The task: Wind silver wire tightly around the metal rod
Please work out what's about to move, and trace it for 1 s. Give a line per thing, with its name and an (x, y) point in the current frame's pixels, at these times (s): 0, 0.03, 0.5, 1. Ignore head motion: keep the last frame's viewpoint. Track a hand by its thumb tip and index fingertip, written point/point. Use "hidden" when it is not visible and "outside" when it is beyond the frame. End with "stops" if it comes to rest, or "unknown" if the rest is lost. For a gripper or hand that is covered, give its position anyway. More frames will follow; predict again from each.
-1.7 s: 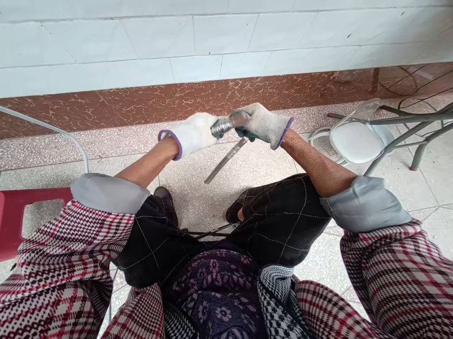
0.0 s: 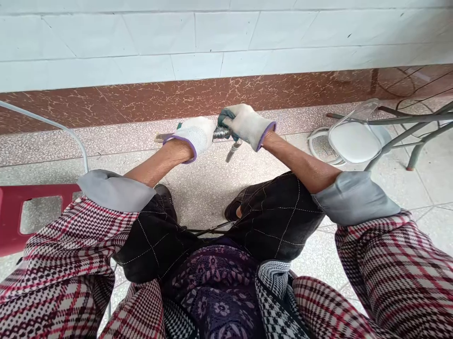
metal rod wound with silver wire: (219, 134) (219, 134) (213, 141) (202, 126)
flat metal strip: (233, 151) (232, 152) (230, 151) (228, 162)
left hand: (207, 139)/(207, 137) (209, 140)/(209, 137) (198, 146)/(194, 148) (190, 132)/(190, 135)
right hand: (224, 120)/(220, 126) (222, 119)/(220, 126) (228, 132)/(225, 136) (221, 142)/(216, 145)

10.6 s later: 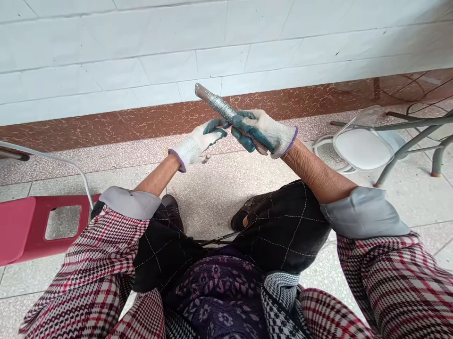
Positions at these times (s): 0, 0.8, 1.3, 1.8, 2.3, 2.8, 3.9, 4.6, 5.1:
metal rod wound with silver wire: (226, 110) (235, 182) (240, 118) (241, 127) (237, 173) (244, 121) (229, 132) (238, 117) (240, 118)
flat metal strip: (205, 159) (195, 193) (215, 191) (204, 181) (207, 185) (198, 195) (183, 178) (218, 190) (187, 187)
left hand: (222, 133)/(227, 126) (219, 166)/(220, 164) (219, 156)/(220, 158) (223, 163)/(224, 161) (215, 163)/(218, 160) (226, 156)/(226, 157) (212, 129)/(210, 126) (203, 130)/(209, 139) (205, 133)/(210, 131)
right hand: (225, 117)/(232, 127) (227, 187)/(235, 182) (241, 130)/(238, 140) (247, 138)/(251, 141) (241, 177)/(246, 175) (246, 135)/(252, 140) (225, 141)/(232, 146) (236, 127)/(238, 138) (241, 131)/(240, 143)

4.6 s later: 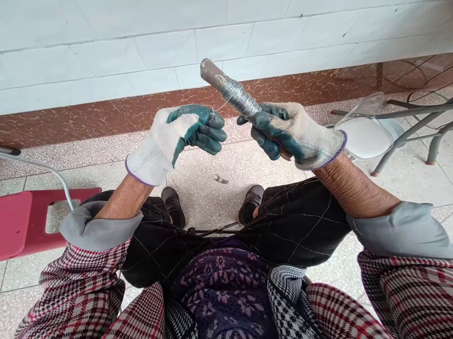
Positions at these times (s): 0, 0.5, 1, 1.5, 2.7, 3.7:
metal rod wound with silver wire: (242, 101) (245, 101) (222, 130) (223, 130) (255, 125) (292, 108)
flat metal strip: (221, 179) (189, 176) (199, 167) (195, 174) (225, 163) (252, 185)
left hand: (205, 116)/(211, 126) (207, 119)/(213, 117) (194, 90)/(177, 107) (203, 102)/(212, 97) (214, 115)/(205, 131) (245, 169)/(244, 171)
right hand: (241, 111)/(242, 125) (247, 114)/(244, 129) (226, 144)/(235, 151) (224, 145)/(231, 150) (249, 158)/(259, 160) (259, 142)/(256, 140)

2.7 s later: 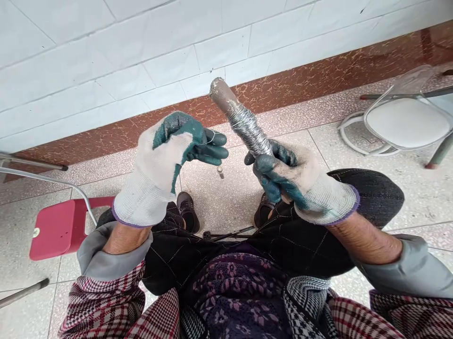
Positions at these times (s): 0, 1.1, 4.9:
metal rod wound with silver wire: (250, 131) (285, 111) (292, 129)
flat metal strip: (221, 171) (251, 192) (250, 190)
left hand: (206, 128)/(200, 143) (243, 175)/(242, 178) (240, 168)/(225, 198)
right hand: (245, 165)/(259, 165) (253, 148)/(254, 145) (244, 165)/(262, 157)

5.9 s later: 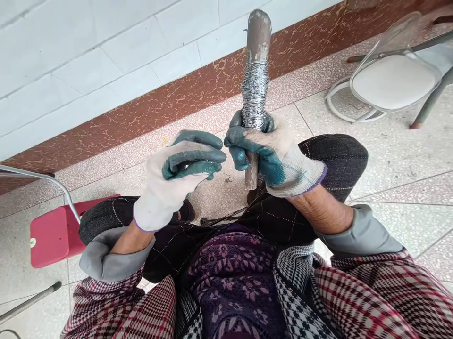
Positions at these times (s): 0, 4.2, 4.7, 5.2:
metal rod wound with silver wire: (254, 99) (219, 124) (213, 121) (206, 117)
left hand: (213, 169)/(218, 159) (225, 146)/(228, 145) unknown
right hand: (215, 131)/(236, 134) (231, 138)/(231, 135) unknown

